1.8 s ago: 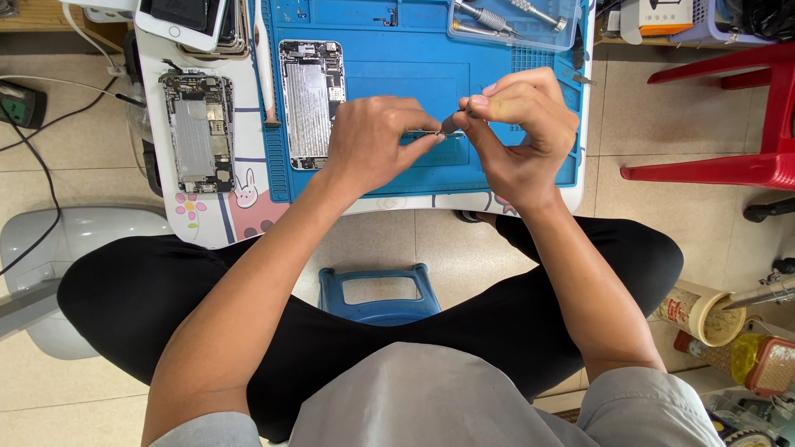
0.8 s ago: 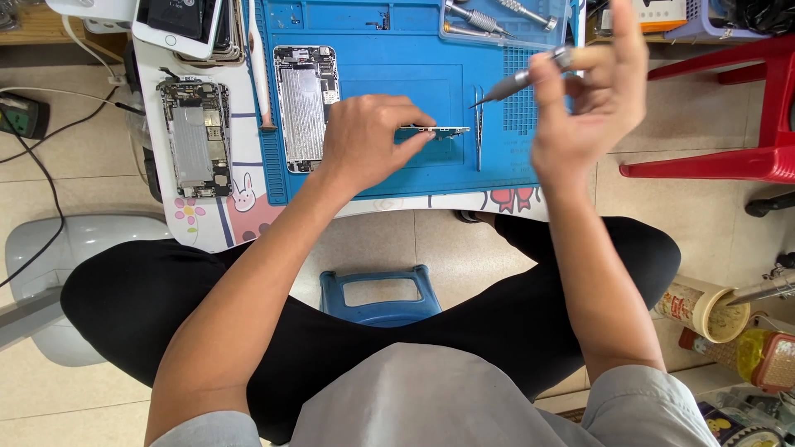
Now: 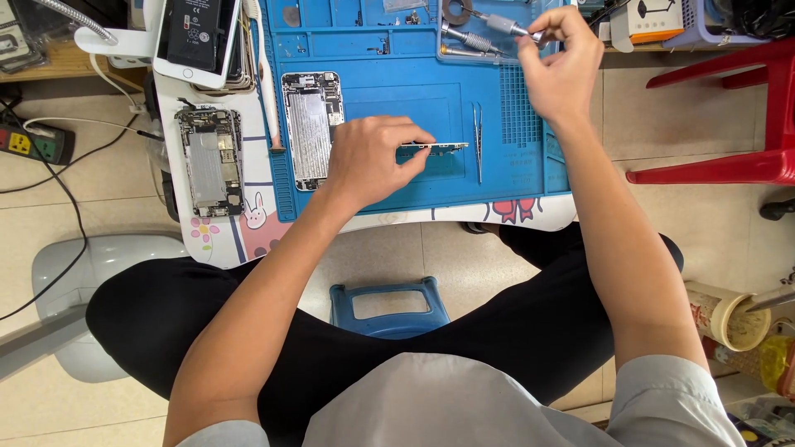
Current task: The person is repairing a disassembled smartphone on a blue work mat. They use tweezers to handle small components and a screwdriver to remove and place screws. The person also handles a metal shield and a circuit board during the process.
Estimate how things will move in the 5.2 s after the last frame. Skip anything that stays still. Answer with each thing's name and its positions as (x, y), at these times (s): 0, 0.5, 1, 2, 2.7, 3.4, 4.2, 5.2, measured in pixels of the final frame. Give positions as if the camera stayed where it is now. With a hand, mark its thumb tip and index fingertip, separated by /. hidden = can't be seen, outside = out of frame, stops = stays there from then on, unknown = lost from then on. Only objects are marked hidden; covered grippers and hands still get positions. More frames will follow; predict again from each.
silver precision screwdriver: (507, 26) (497, 35) stops
curved metal tweezers: (478, 143) (478, 143) (478, 143) hidden (470, 142) (527, 161) (621, 143) (602, 121)
left hand: (427, 144)/(434, 144) (425, 146)/(431, 144) (427, 151)/(427, 145) (413, 154)/(413, 142) (441, 154)/(442, 146) (448, 151)/(449, 150) (457, 153)/(444, 150) (462, 152)/(439, 148)
right hand: (526, 34)/(530, 32) (515, 48)/(510, 34) (514, 49)/(510, 39) (442, 146)/(440, 149) (470, 137)/(482, 133) (517, 159)/(514, 152) (598, 129)/(593, 126) (581, 111)/(580, 109)

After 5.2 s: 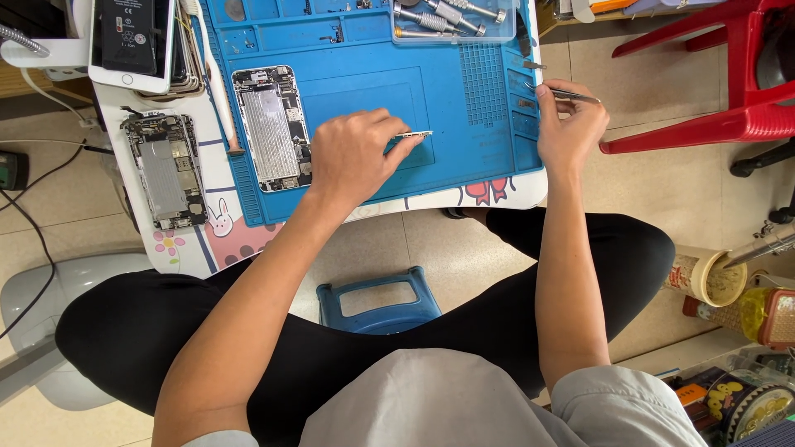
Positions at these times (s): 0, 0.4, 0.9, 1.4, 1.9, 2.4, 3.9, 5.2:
curved metal tweezers: (565, 94) (565, 95) (565, 94) (566, 102) (482, 133) (477, 135) stops
right hand: (543, 86)/(542, 84) (543, 85)/(543, 83) (543, 85)/(541, 85) (530, 91)/(530, 89) (446, 131)/(447, 128) (439, 135)/(442, 132) stops

